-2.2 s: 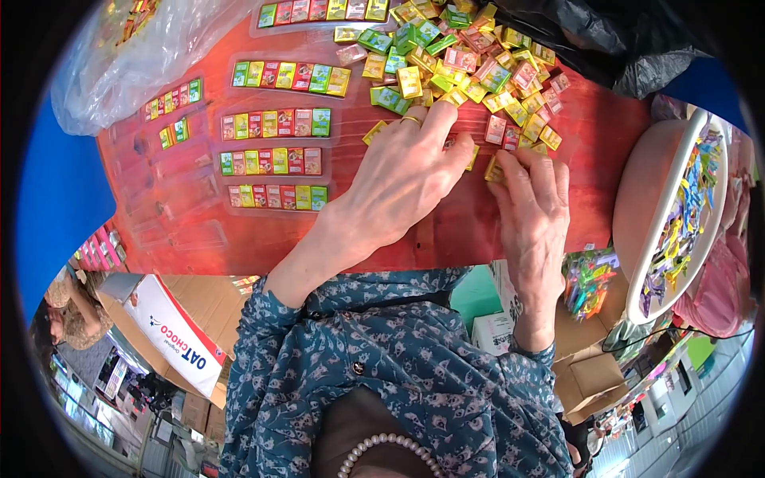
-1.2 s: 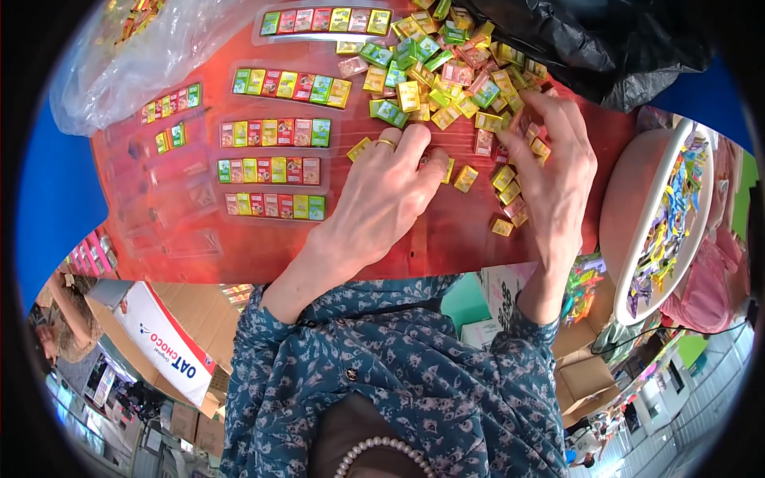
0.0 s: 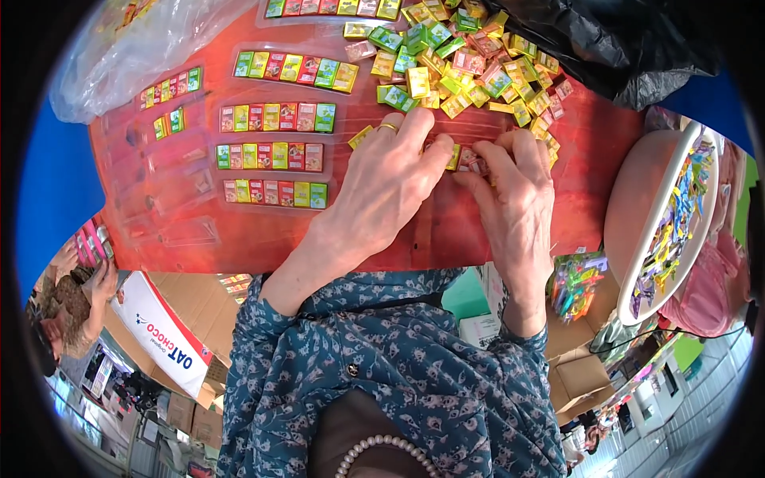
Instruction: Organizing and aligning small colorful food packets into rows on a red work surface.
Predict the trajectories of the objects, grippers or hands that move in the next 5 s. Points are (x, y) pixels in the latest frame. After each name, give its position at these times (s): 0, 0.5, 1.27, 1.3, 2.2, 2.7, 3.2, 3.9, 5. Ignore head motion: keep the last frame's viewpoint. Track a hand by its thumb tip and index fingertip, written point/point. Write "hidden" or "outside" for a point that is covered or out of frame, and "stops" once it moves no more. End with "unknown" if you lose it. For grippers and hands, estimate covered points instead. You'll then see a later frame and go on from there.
green food packet: hidden hidden (497, 85) (497, 85) (496, 79) (507, 81) (407, 139) hidden hidden
pink food packet: hidden hidden hidden hidden (516, 94) (523, 95) (428, 148) (489, 167) hidden
left hand: (429, 164)/(435, 147) (428, 177)/(444, 129) (441, 166)/(456, 142) (440, 167)/(456, 144) (416, 174)/(433, 125) (412, 166)/(434, 124) (384, 154)/(399, 115) (411, 161)/(427, 124) (413, 156)/(426, 131)
right hand: (469, 178)/(482, 160) (489, 191)/(503, 159) (486, 180)/(487, 158) (485, 181)/(484, 158) (497, 93)/(511, 67) (506, 94)/(524, 71) (425, 161)/(425, 125) (483, 186)/(489, 148) (455, 60)/(463, 32)

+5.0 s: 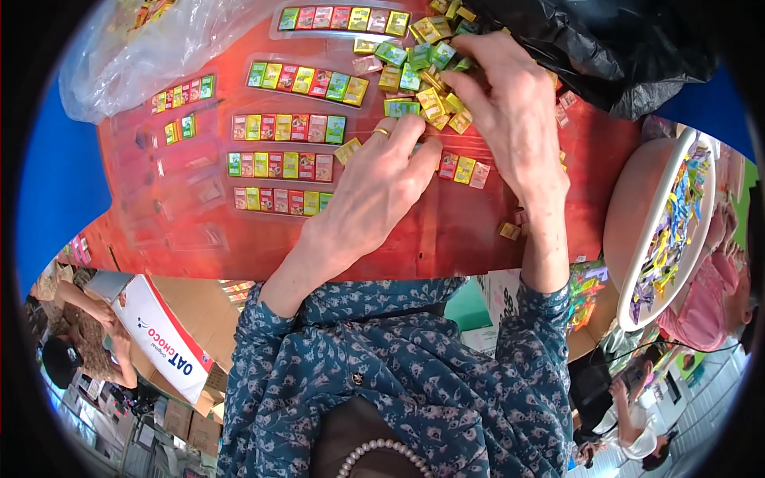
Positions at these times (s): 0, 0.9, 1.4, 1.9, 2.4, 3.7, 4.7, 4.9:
yellow food packet: (464, 170) (464, 170) (464, 170) (464, 170) (464, 170) (460, 172) (181, 173) (184, 161)
red food packet: (448, 165) (448, 165) (448, 165) (448, 165) (448, 165) hidden (178, 175) (181, 163)
green food packet: (460, 65) (487, 186) (489, 181) (495, 179) hidden hidden hidden hidden
left hand: (416, 169)/(429, 144) (419, 175)/(432, 140) (424, 169)/(437, 144) (421, 177)/(438, 138) (422, 168)/(432, 148) (441, 176)/(451, 154) (200, 178)/(184, 153) (194, 166)/(185, 146)
right hand: (457, 76)/(465, 49) (483, 203)/(489, 164) (489, 193)/(487, 153) (507, 201)/(513, 145) (472, 193)/(480, 150) (473, 192)/(472, 153) (217, 162)/(198, 153) (210, 154)/(190, 143)

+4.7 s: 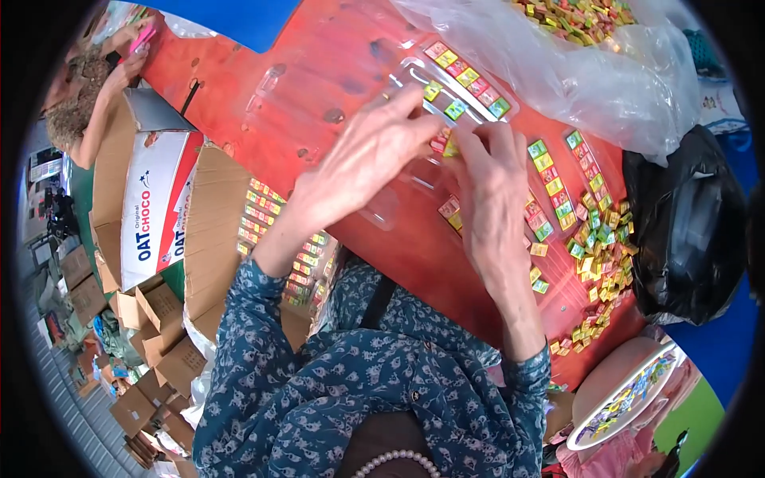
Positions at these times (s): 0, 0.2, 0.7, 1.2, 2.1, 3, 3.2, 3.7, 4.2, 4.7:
yellow food packet: (452, 146) (434, 127) stops
red food packet: (440, 140) (423, 122) (421, 123) (420, 123) (417, 118) stops
red food packet: hidden hidden hidden hidden hidden hidden hidden (572, 303) (555, 299) hidden
left hand: (427, 152)/(444, 124) (406, 128)/(422, 108) (399, 125)/(420, 106) (392, 121)/(402, 108) (390, 119)/(401, 104) (500, 282)/(526, 274) (510, 289)/(530, 281) (517, 295)/(543, 288) (520, 304)/(528, 294) (497, 251)/(510, 235)
right hand: (465, 165)/(460, 142) (440, 141)/(438, 116) (441, 146)/(440, 117) (457, 139)/(454, 126) (457, 203)/(456, 167) (589, 307)/(598, 302) (575, 310)/(588, 303) (566, 310)/(577, 298) (555, 303)/(565, 289) (561, 227)/(565, 208)

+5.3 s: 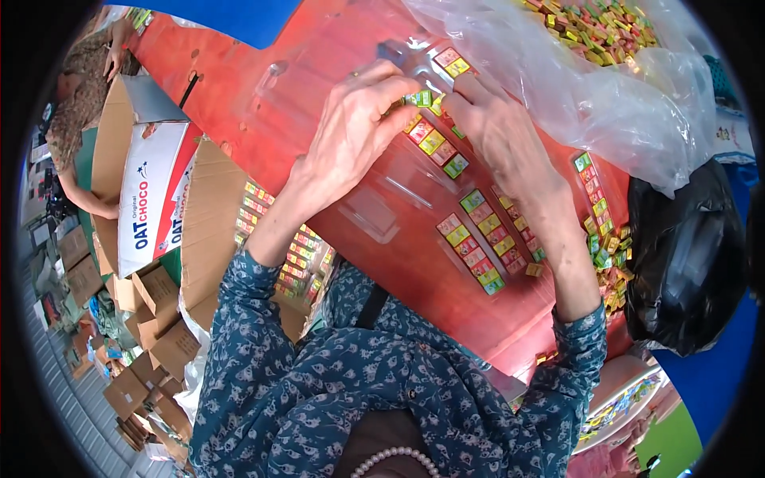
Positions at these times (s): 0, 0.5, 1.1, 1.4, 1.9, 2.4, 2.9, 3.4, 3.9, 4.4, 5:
green food packet: (421, 98) (430, 90) (447, 100) (446, 81) (442, 79) (438, 93) (465, 96) hidden hidden hidden hidden
red food packet: hidden (447, 118) (463, 121) stops
green food packet: (469, 130) (469, 130) (469, 130) (469, 130) (469, 130) (469, 130) (469, 130) (471, 137) (487, 149) (494, 150) (494, 150)
left hand: (412, 112)/(414, 92) (419, 101)/(425, 80) (439, 111)/(445, 98) (440, 95)/(445, 79) (434, 92)/(438, 75) (426, 98)/(431, 81) (455, 109)/(469, 83) (441, 98)/(438, 84) (438, 99)/(440, 88) (472, 130)/(476, 125) (470, 141)/(478, 129)
right hand: (469, 127)/(456, 110) (465, 123)/(438, 102) (481, 122)/(475, 105) (469, 116)/(465, 104) (489, 124)/(487, 113) (481, 122)/(476, 104) (476, 89)/(463, 80) (488, 142)/(473, 122) (505, 150)/(492, 127) (515, 158)/(512, 135) (502, 153)/(498, 140)

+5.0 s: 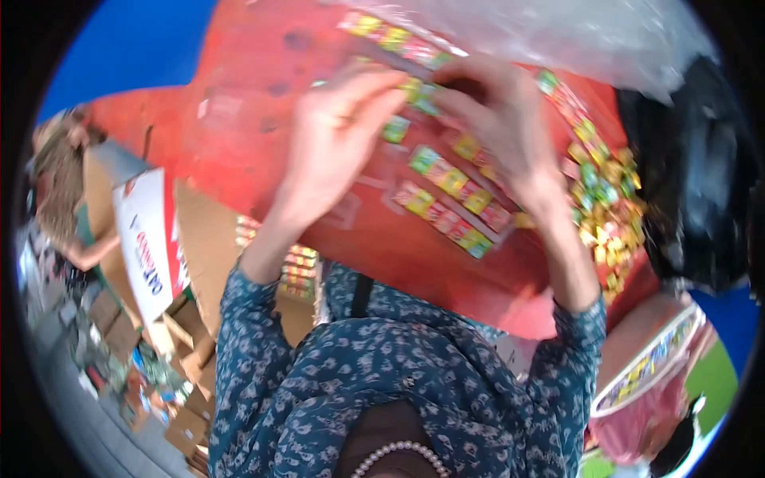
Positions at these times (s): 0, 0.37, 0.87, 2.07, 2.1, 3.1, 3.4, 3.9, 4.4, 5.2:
green food packet: hidden hidden (516, 216) hidden hidden hidden (551, 257) (549, 257) (547, 256) (555, 260)
yellow food packet: (524, 220) (524, 220) hidden (509, 214) stops
yellow food packet: hidden hidden hidden (572, 247) (572, 247) (570, 252) (570, 249) (570, 258) (568, 261) (563, 260)
pink food packet: hidden hidden hidden (569, 256) (569, 256) hidden hidden (534, 227) (538, 229) hidden
left hand: (394, 96)/(400, 80) (342, 74)/(385, 78) (524, 228)/(530, 213) (508, 242)/(524, 231) (510, 249)/(528, 237) (530, 256)/(556, 242) (529, 262)/(555, 245) (549, 275)/(565, 262) (518, 261)/(556, 243) (521, 266)/(554, 256)
right hand: (435, 96)/(427, 83) (395, 135)/(392, 108) (581, 229)/(592, 201) (559, 271)/(576, 255) (559, 272)/(576, 257) (567, 269)/(581, 276) (570, 268)/(585, 267) (571, 268)/(586, 261) (564, 276)/(585, 259) (552, 278)/(572, 255)

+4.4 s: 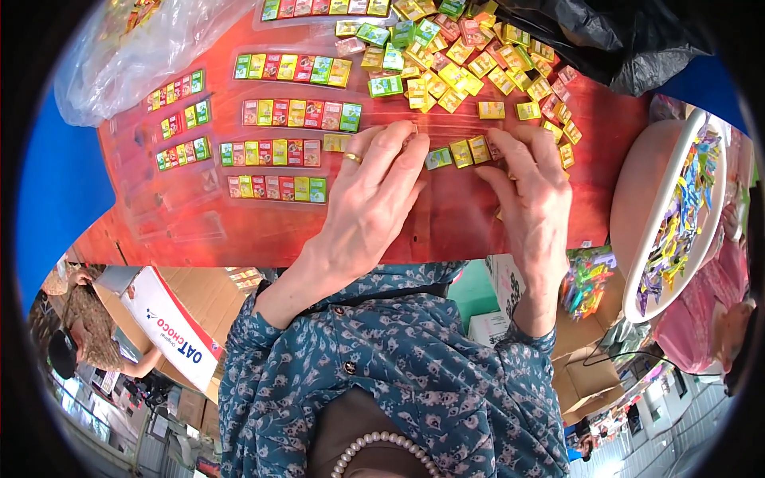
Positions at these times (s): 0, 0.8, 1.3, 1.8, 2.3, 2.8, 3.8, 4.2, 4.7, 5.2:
green food packet: (439, 158) (444, 156) (418, 117) (414, 115) (414, 115) (414, 115) hidden hidden hidden hidden
yellow food packet: (479, 148) (474, 151) (476, 150) (477, 150) (479, 151) (478, 149) (284, 136) (188, 115) (200, 108) (194, 116)
pink food packet: (410, 134) hidden hidden hidden hidden hidden hidden (180, 121) stops
left hand: (412, 182)/(427, 137) (420, 186)/(439, 152) (410, 164)/(428, 130) (432, 172)/(456, 140) (447, 169)/(471, 141) (427, 164)/(455, 117) (267, 171)/(259, 151) (169, 139)/(161, 121) (172, 134)/(164, 118) (172, 133)/(166, 125)
right hand: (490, 168)/(499, 133) (480, 179)/(476, 137) (473, 172)/(470, 134) (495, 174)/(501, 132) (489, 170)/(489, 133) (487, 171)/(489, 132) (302, 139)/(275, 122) (196, 121)/(183, 107) (205, 116)/(203, 99) (199, 120)/(197, 105)

